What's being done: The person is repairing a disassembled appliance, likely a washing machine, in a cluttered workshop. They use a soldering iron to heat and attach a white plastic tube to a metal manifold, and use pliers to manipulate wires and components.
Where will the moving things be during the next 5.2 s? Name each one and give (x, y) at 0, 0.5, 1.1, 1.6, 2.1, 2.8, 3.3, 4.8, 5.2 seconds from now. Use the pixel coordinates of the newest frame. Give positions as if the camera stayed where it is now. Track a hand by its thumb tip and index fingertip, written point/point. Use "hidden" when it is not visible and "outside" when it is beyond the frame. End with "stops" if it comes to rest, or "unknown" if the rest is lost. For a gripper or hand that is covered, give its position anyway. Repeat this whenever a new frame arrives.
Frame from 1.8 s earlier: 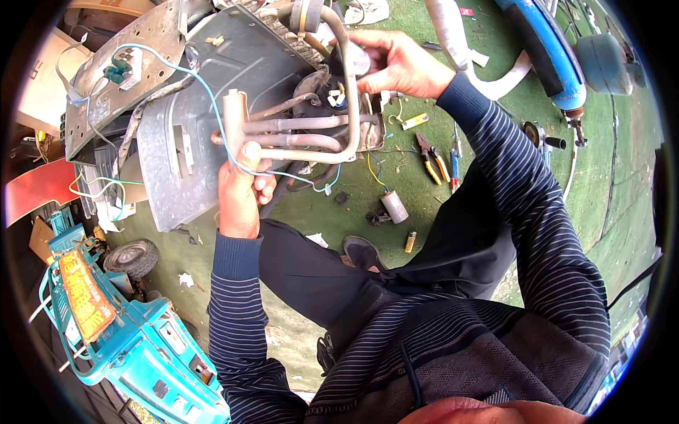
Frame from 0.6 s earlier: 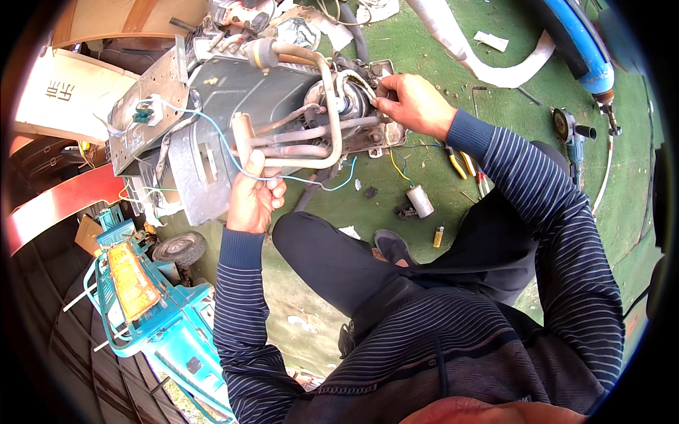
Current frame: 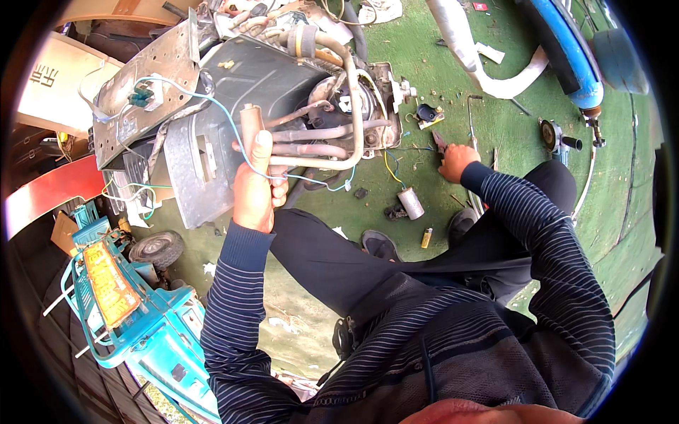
copper pipe manifold with valve body: (308, 141) (311, 133) (307, 132) (295, 147) (301, 147) (306, 151) stops
yellow-handled pliers: (445, 151) (440, 158) (369, 160) (356, 166) (360, 159) (362, 147) (354, 145) (344, 145) (347, 149)
left hand: (257, 133)/(283, 157) (264, 125)/(287, 151) (263, 129)/(286, 151) (252, 139)/(279, 154) (253, 133)/(283, 153) (257, 140)/(276, 146) (262, 141)/(274, 146) (260, 139)/(282, 148) (257, 135)/(278, 151)
right hand: (442, 168)/(453, 156) (435, 166)/(442, 178) (359, 171)/(363, 172) (347, 157)/(335, 169) (353, 152)/(334, 162) (364, 160)/(348, 167) (357, 165)/(346, 173) (338, 178)/(324, 164) (341, 172)/(326, 166)

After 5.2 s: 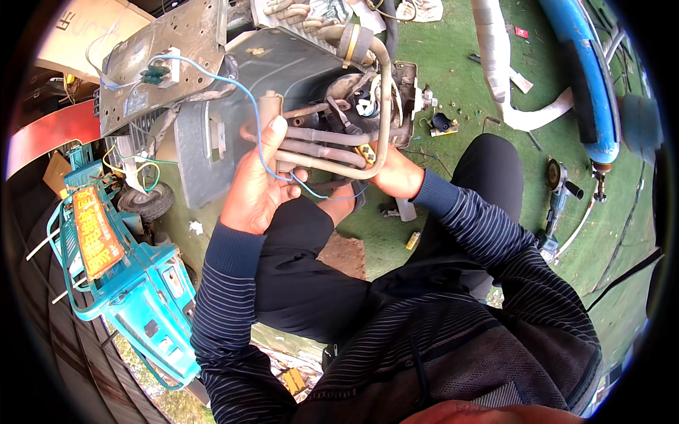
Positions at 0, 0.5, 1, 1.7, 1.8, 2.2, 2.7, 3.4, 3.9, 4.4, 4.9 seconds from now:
yellow-handled pliers: (361, 146) (359, 148) (370, 150) (373, 144) (373, 145) (378, 194) (380, 190) (381, 209) stops
blue-handled gas torch: hidden hidden hidden hidden hidden hidden hidden (477, 171) (483, 161) (525, 198) (514, 274)
left hand: (275, 119)/(292, 136) (279, 125)/(299, 144) (279, 119)/(298, 141) (281, 122)/(296, 131) (279, 124)/(295, 134) (276, 127)/(290, 135) (280, 125)/(290, 142) (274, 105)/(288, 114) (236, 169)/(276, 161) (411, 210)/(402, 201) (443, 138)/(451, 120)
right hand: (349, 167)/(335, 156) (351, 173)/(341, 155) (362, 174)/(348, 157) (361, 169)/(352, 168) (361, 172)/(353, 169) (369, 210)/(364, 213) (372, 205)/(387, 204) (475, 184)/(482, 178) (473, 176)/(482, 177) (515, 212)/(525, 204) (506, 289)/(524, 278)

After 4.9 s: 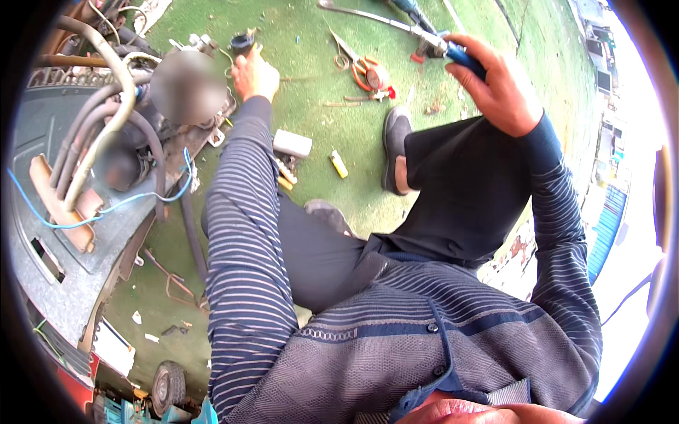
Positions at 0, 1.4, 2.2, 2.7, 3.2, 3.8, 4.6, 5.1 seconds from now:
blue-handled gas torch: (440, 47) outside (365, 68) (389, 40) (365, 65) (316, 169) (285, 188) (252, 205)
amber-yellow lighter: (338, 163) (349, 117) (374, 74) (317, 111) (260, 154) (217, 236) (264, 257) (261, 248)
bright yellow labelled lighter: (250, 53) (308, 38) stops
left hand: (263, 66)/(255, 47) (353, 115)/(354, 121) (376, 70)/(345, 57) (381, 34)/(360, 21) (261, 136)/(265, 135) (202, 207)/(234, 212) (248, 230)/(271, 232) (248, 214)/(219, 216)
right hand: (454, 66)/(453, 39) (367, 7)/(372, 0) (376, 72)/(394, 82) (394, 49)/(420, 53) (373, 72)/(370, 92) (324, 177)/(333, 189) (296, 203)/(309, 211) (268, 214)/(284, 224)

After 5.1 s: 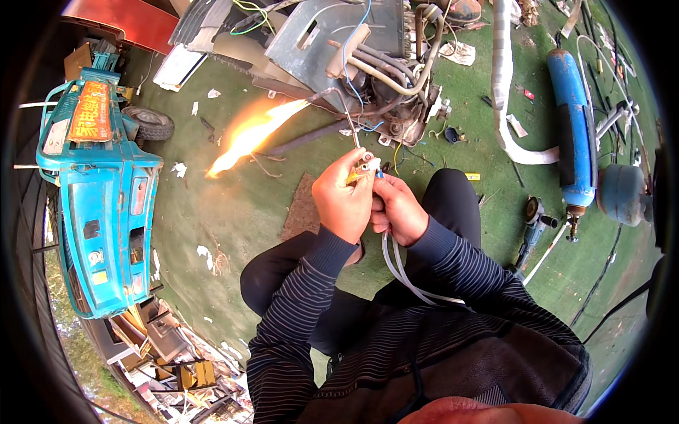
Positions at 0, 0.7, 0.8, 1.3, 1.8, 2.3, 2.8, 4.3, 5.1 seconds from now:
blue-handled gas torch: (371, 169) (371, 174) (375, 173) (488, 162) (433, 135) (412, 134) (456, 119) (408, 134) (410, 133)
amber-yellow lighter: (353, 177) (353, 184) (356, 182) (405, 210) (410, 206) (415, 202) stops
left hand: (368, 167)/(362, 152) (369, 173)/(360, 157) (372, 172)/(362, 154) (411, 216)/(403, 211) (389, 205)/(378, 208) (342, 157)/(327, 175) (370, 198)/(345, 202) (327, 165)/(310, 176) (330, 152)/(312, 166)
right hand: (369, 179)/(366, 189) (369, 182)/(364, 191) (374, 180)/(369, 191) (486, 168)/(473, 167) (424, 138)/(421, 146) (408, 139)/(401, 148) (448, 123)/(438, 134) (405, 141)/(405, 152) (406, 141)/(407, 150)

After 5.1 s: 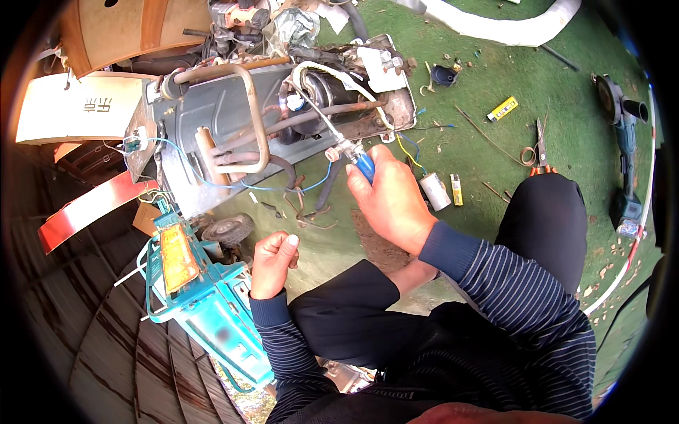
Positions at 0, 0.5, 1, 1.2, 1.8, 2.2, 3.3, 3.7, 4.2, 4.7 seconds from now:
left hand: (295, 237)/(292, 257) (254, 217)/(265, 230) (225, 208)/(227, 226) (233, 204)/(237, 224) (245, 188)/(256, 182) (248, 191)/(259, 181) (249, 195)/(264, 193) stops

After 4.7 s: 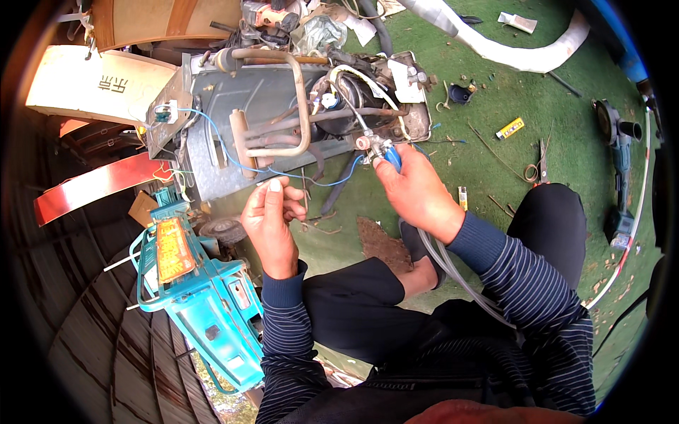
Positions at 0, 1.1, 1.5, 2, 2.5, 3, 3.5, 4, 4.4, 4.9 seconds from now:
copper pipe manifold with valve body: (276, 134) (275, 133) (274, 133) (266, 132) (280, 128) (278, 122) stops
left hand: (273, 183)/(285, 180) (258, 151)/(283, 153) (264, 141)/(277, 154) (265, 128)/(276, 146) (265, 126)/(278, 140) (264, 130)/(274, 126) (262, 127)/(272, 126) (254, 126)/(250, 118) (247, 149)/(257, 129) (240, 147)/(237, 133)

